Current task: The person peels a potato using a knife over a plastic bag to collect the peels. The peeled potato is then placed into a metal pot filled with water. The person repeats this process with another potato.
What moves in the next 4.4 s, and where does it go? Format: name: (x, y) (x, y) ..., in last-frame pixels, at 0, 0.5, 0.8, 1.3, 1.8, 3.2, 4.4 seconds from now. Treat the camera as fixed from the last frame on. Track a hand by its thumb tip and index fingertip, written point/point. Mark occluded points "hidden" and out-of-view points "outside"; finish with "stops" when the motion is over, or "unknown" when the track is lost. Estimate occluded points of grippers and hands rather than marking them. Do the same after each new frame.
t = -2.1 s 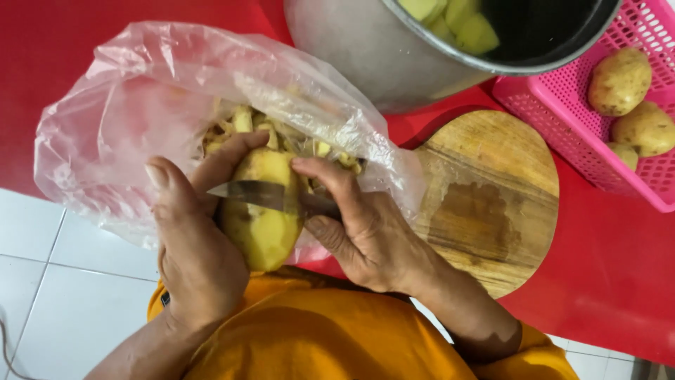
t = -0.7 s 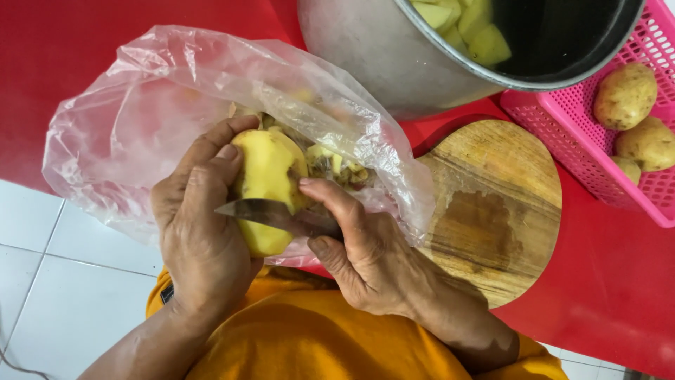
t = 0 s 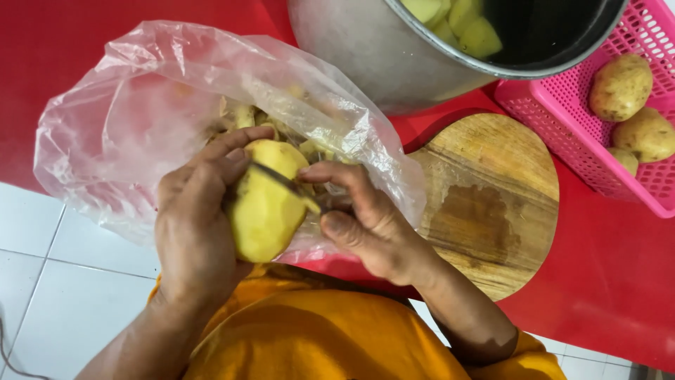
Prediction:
large partly peeled potato: (267, 201) (271, 204) (266, 199) (265, 210) (265, 215) (264, 185) (275, 189)
knife with yellow handle: (309, 198) (307, 203) (322, 194) (329, 208) (307, 213) (310, 250) (299, 224)
left hand: (237, 160)/(272, 141) (243, 166)/(264, 132) (230, 161)/(266, 133) (241, 186)/(266, 142) (246, 209)/(259, 154) (236, 130)/(247, 132) (242, 150)/(258, 143)
right hand: (324, 219)/(308, 180) (318, 227)/(309, 177) (332, 208)/(310, 170) (333, 225)/(331, 168) (317, 234)/(310, 182) (311, 268)/(312, 208) (307, 244)/(309, 195)

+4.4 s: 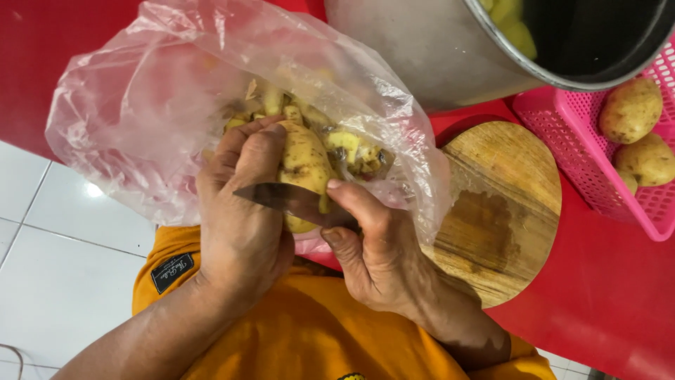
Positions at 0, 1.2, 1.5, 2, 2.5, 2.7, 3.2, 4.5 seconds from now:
large partly peeled potato: (301, 174) (292, 180) (292, 165) (298, 171) (299, 193) (296, 197) (288, 201) (293, 163)
knife with yellow handle: (327, 212) (335, 186) (358, 172) (339, 189) (344, 181) (350, 183) (352, 174) (325, 215)
left hand: (273, 130)/(287, 125) (273, 130)/(302, 112) (267, 114)/(300, 92) (275, 122)/(304, 109) (299, 157)/(326, 138) (285, 153)/(322, 132) (288, 165)/(310, 140) (274, 108)/(285, 114)
right hand: (333, 233)/(341, 184) (336, 209)/(330, 167) (362, 183)/(349, 125) (342, 208)/(336, 152) (343, 199)/(338, 150) (353, 201)/(337, 142) (359, 175)/(339, 156) (330, 235)/(332, 169)

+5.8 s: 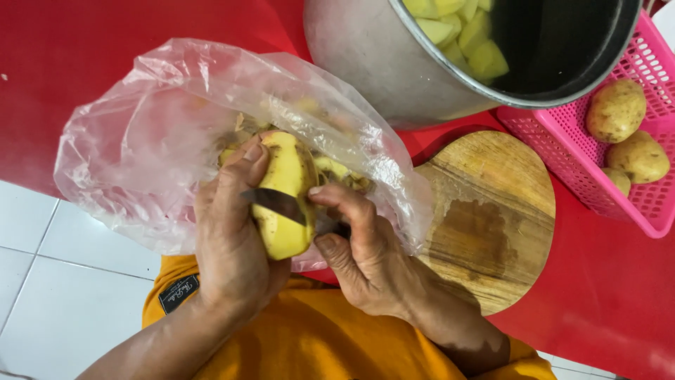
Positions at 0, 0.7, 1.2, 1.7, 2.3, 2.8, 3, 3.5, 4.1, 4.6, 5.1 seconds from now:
large partly peeled potato: (284, 194) (283, 204) (283, 209) (282, 211) (295, 214) (263, 201) (267, 197) (274, 201) (276, 206) (282, 204) (258, 195)
knife with yellow handle: (322, 221) (322, 210) (328, 201) (331, 213) (331, 183) (331, 192) (320, 222) (319, 208) (327, 207) (322, 199) (345, 164)
left hand: (253, 154)/(271, 146) (264, 155)/(273, 173) (267, 183)/(294, 147) (273, 175)/(299, 148) (291, 180)/(309, 157) (252, 156)/(281, 150) (250, 149)/(267, 146) (257, 157)/(275, 142) (262, 175)/(285, 149) (267, 187)/(281, 155) (228, 141)/(261, 136)
right hand: (322, 238)/(320, 196) (325, 229)/(321, 183) (330, 220)/(319, 175) (334, 232)/(322, 176) (337, 197)/(327, 170) (341, 205)/(331, 158) (320, 239)/(324, 183) (316, 224)/(322, 164) (339, 220)/(329, 178) (320, 212)/(319, 159) (351, 177)/(329, 141)

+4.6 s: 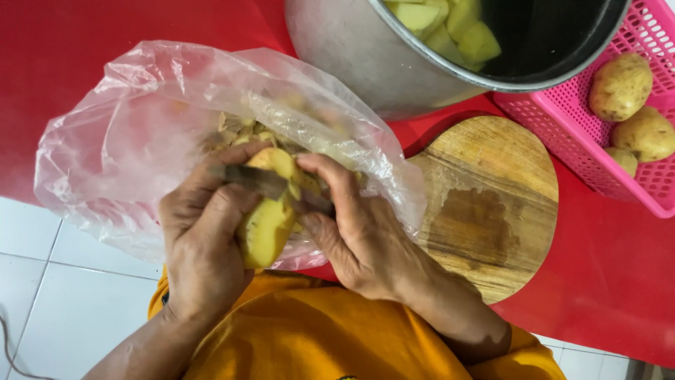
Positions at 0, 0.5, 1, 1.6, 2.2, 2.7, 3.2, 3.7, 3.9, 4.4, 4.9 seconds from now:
large partly peeled potato: (268, 208) (243, 199) (255, 222) (262, 231) (265, 232) (281, 222) (264, 213) (271, 219) (279, 207) (273, 221) (281, 208)
knife with yellow handle: (308, 201) (331, 163) (318, 245) (327, 250) (325, 244) (349, 199) (335, 239) (334, 232) (337, 210) (343, 236) (343, 204)
left hand: (251, 192)/(265, 157) (207, 147)/(244, 139) (242, 186)/(268, 171) (264, 194)/(279, 179) (267, 193)/(284, 183) (278, 202)/(277, 175) (243, 168)/(262, 167) (250, 185)/(269, 168) (244, 179)/(263, 159) (254, 178)/(275, 169) (247, 171)/(267, 163)
right hand: (305, 215)/(304, 160) (337, 176)/(315, 139) (333, 262)/(325, 185) (331, 262)/(312, 192) (330, 257)/(317, 187) (358, 205)/(335, 227) (342, 255)/(331, 175) (336, 249)/(323, 184) (339, 224)/(313, 170) (345, 250)/(337, 174) (351, 215)/(315, 165)

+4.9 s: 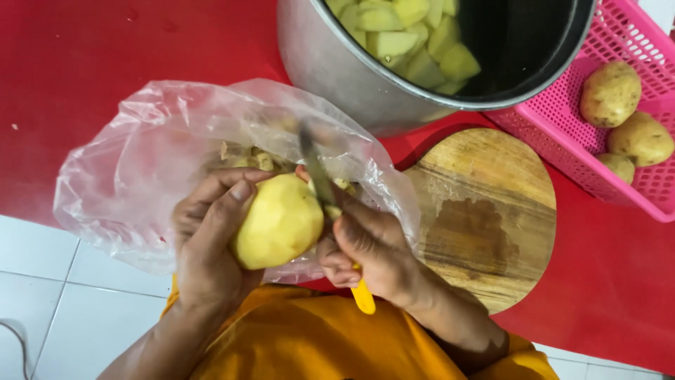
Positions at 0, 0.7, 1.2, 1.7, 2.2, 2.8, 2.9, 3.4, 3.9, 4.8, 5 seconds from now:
large partly peeled potato: (276, 222) (276, 224) (269, 232) (270, 244) (272, 223) (276, 203) (281, 199) (290, 196) (285, 198) (284, 211) (286, 215)
knife with yellow handle: (334, 216) (335, 184) (323, 249) (320, 237) (344, 201) (336, 227) (332, 246) (326, 248) (323, 235) (319, 247) (309, 236)
left hand: (243, 188)/(263, 180) (249, 171)/(295, 178) (247, 206)/(266, 180) (279, 248)/(273, 196) (235, 174)/(291, 158) (235, 151)/(272, 165) (238, 149)/(270, 164) (244, 152)/(274, 162) (248, 166)/(261, 163) (261, 174)/(268, 157) (264, 181)/(275, 159)
right hand: (341, 226)/(308, 180) (349, 206)/(330, 151) (331, 269)/(321, 196) (335, 256)/(319, 199) (344, 210)/(332, 158) (342, 246)/(347, 175) (339, 266)/(342, 199) (331, 269)/(335, 203) (330, 257)/(331, 207) (319, 263)/(313, 207) (318, 253)/(311, 211)

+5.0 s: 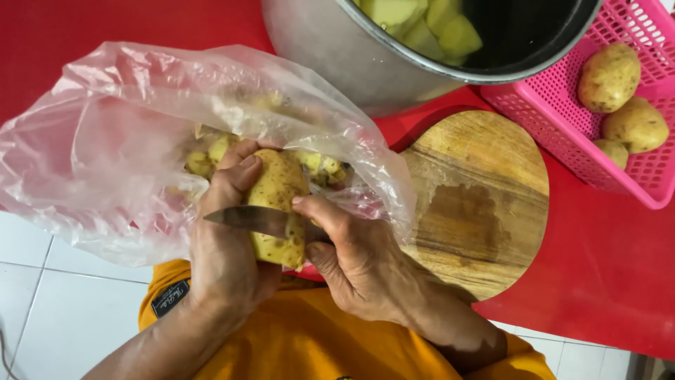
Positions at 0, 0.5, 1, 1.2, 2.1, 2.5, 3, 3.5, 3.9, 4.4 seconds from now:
large partly peeled potato: (276, 205) (275, 202) (271, 202) (272, 207) (244, 268) (165, 310) (91, 326) (127, 302) (256, 218) (278, 213)
knife with yellow handle: (301, 228) (312, 214) (305, 198) (303, 196) (347, 180) (357, 209) (323, 289) (371, 268) (314, 236) (315, 269)
left hand: (252, 168)/(264, 144) (257, 154)/(271, 155) (254, 154)/(275, 158) (254, 162)/(285, 145) (238, 232)/(300, 198) (152, 309)/(205, 222) outside/(140, 264) (114, 276)/(159, 209) (221, 164)/(258, 148) (321, 244)/(274, 153)
right hand: (311, 246)/(303, 201) (318, 232)/(301, 173) (315, 218)/(303, 168) (310, 215)/(302, 172) (354, 184)/(344, 166) (324, 229)/(346, 141) (329, 283)/(324, 268) (359, 270)/(358, 276) (322, 263)/(320, 197) (322, 285)/(322, 231)

